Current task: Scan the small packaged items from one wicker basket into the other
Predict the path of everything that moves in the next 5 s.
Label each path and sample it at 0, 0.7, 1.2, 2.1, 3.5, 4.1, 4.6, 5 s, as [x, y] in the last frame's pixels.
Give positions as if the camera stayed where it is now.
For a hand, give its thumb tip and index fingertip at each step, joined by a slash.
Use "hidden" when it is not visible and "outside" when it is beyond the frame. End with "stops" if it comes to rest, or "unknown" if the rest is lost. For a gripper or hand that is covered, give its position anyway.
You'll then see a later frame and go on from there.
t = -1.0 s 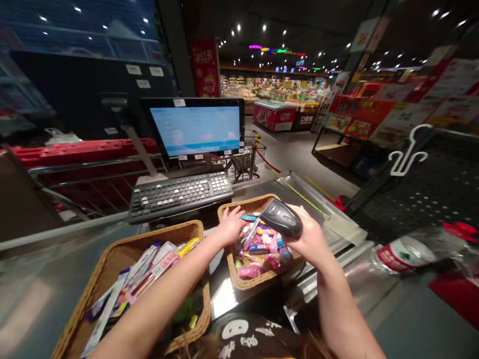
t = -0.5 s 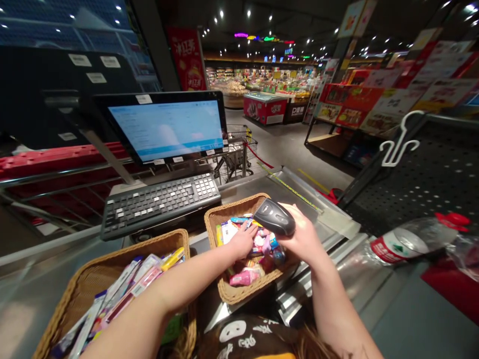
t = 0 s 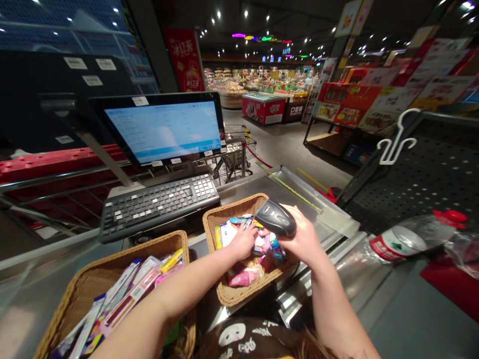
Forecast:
black handheld barcode scanner: [276, 218] [253, 225] [212, 248] [178, 271] [142, 305] [230, 250] [266, 231] [270, 223]
blue and red candy stick pack: hidden [222, 233] [168, 227] [118, 251] hidden hidden hidden hidden
left hand: [251, 247]/[259, 242] [211, 237]/[214, 234] [154, 235]/[156, 230] [95, 266]/[102, 258] [124, 347]/[125, 345] [150, 295]/[153, 281] [230, 246]/[223, 245] [239, 248]/[236, 237]
right hand: [278, 233]/[274, 214] [256, 241]/[250, 217] [224, 263]/[204, 242] [192, 289]/[167, 272] [156, 322]/[133, 307] [233, 270]/[227, 246] [268, 249]/[264, 226] [274, 239]/[267, 220]

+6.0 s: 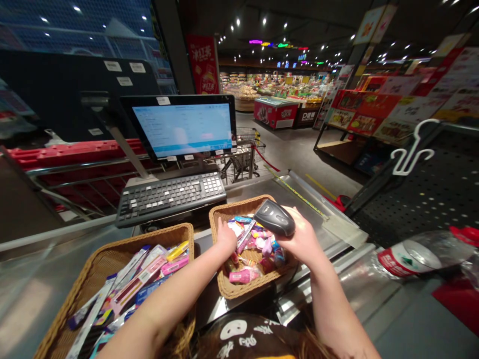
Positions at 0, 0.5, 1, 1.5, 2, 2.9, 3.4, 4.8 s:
black handheld barcode scanner: [275, 218] [272, 217] [274, 219] [267, 219] [237, 233] [193, 265] [176, 279] [246, 247]
long white packet with purple ends: hidden hidden hidden [230, 214] [192, 220] [135, 241] [122, 257] [123, 277]
left hand: [238, 250]/[234, 239] [237, 228]/[239, 225] [239, 231]/[239, 231] [218, 216]/[214, 224] [168, 221]/[167, 236] [98, 249]/[108, 261] [89, 266]/[100, 278] [126, 266]/[132, 258]
right hand: [276, 234]/[272, 215] [273, 232]/[271, 214] [274, 234]/[272, 214] [267, 235]/[265, 214] [244, 248]/[233, 226] [203, 283]/[187, 264] [191, 298]/[167, 276] [244, 267]/[242, 244]

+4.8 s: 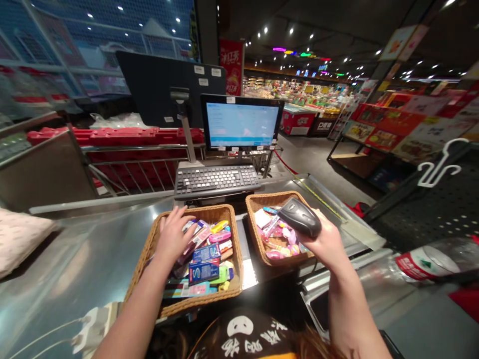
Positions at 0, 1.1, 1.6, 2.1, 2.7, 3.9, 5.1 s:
black handheld barcode scanner: [300, 217] [331, 209] [329, 209] [328, 208] [306, 205] [248, 229] [243, 238]
small rounded white and pink packet: hidden hidden hidden [283, 223] [253, 211] [203, 212] [200, 218]
left hand: [196, 224]/[195, 220] [281, 232]/[282, 224] [291, 229]/[295, 228] [279, 224]/[283, 216] [248, 213]/[254, 205] [190, 222]/[194, 209] [183, 229]/[190, 215]
right hand: [299, 232]/[296, 215] [329, 221]/[327, 206] [329, 220]/[327, 204] [328, 220]/[325, 204] [306, 218]/[303, 199] [258, 243]/[245, 227] [253, 253]/[237, 234]

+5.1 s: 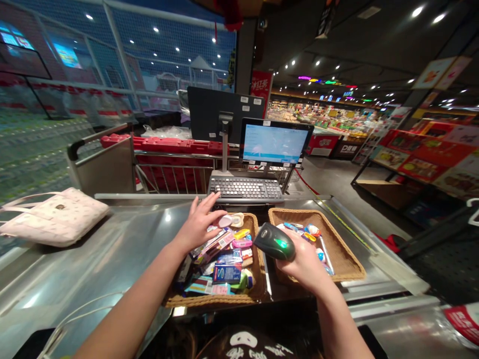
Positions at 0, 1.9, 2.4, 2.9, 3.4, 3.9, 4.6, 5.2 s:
black handheld barcode scanner: [275, 241] [350, 229] [361, 229] [369, 231] [369, 224] [340, 215] [304, 220] [288, 228]
striped twist lollipop: hidden [303, 257] [310, 258] [317, 258] [322, 216] [295, 199] [258, 197] [241, 203]
left hand: [219, 226]/[226, 215] [291, 247]/[297, 239] unknown
right hand: [283, 257]/[269, 237] [352, 242]/[348, 231] [362, 242]/[358, 231] [370, 244]/[365, 232] [365, 235]/[364, 224] [342, 227]/[339, 210] [310, 234]/[299, 214] [293, 242]/[283, 222]

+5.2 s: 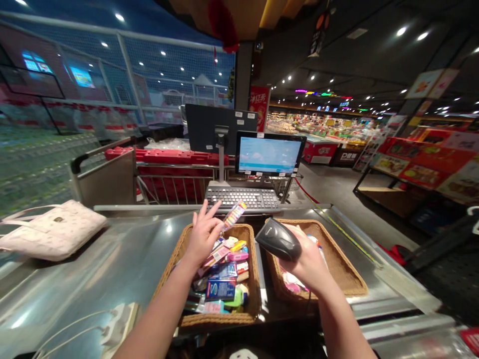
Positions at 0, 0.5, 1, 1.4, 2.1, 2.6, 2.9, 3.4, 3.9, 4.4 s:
black handheld barcode scanner: [279, 240] [271, 245] [260, 247] [248, 248] [291, 242] [350, 249] [359, 247] [354, 241] [357, 241] [360, 244]
striped twist lollipop: [234, 214] [228, 221] [206, 238] [196, 252] [191, 254] stops
left hand: [222, 224]/[225, 231] [214, 231]/[217, 238] [194, 247]/[197, 253] [188, 260]/[189, 270] [196, 253]/[196, 247] [274, 241]/[273, 233] [290, 247]/[282, 237] [288, 262]/[289, 251] [298, 255]/[296, 253] [287, 269]/[283, 244]
right hand: [285, 255]/[274, 234] [277, 260]/[266, 242] [266, 263]/[255, 245] [255, 263]/[244, 247] [292, 257]/[290, 247] [345, 262]/[344, 252] [356, 260]/[352, 250] [352, 254]/[349, 241] [355, 254]/[351, 242] [358, 257]/[354, 244]

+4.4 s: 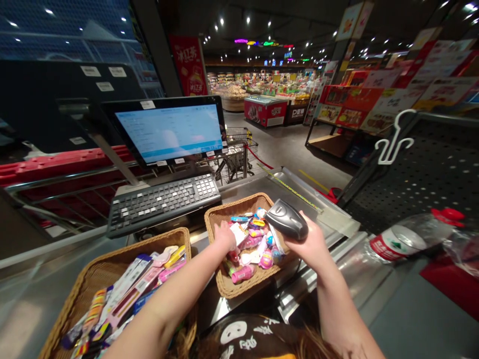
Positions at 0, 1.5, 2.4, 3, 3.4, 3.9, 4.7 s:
black handheld barcode scanner: [287, 220] [200, 211] [153, 243] [132, 261] [120, 273] [188, 249] [269, 204]
flat white packet with red marking: [237, 233] [147, 214] [96, 249] [90, 287] [89, 302] [96, 295] [109, 282]
left hand: [239, 256]/[234, 230] [137, 230]/[134, 199] [98, 261]/[89, 228] [103, 295]/[91, 267] [108, 309]/[100, 285] [134, 273]/[135, 253] [249, 224]/[251, 220]
right hand: [286, 236]/[281, 222] [205, 229]/[204, 221] [160, 261]/[164, 256] [140, 280]/[143, 273] [128, 294]/[130, 286] [187, 271]/[192, 265] [270, 219]/[269, 214]

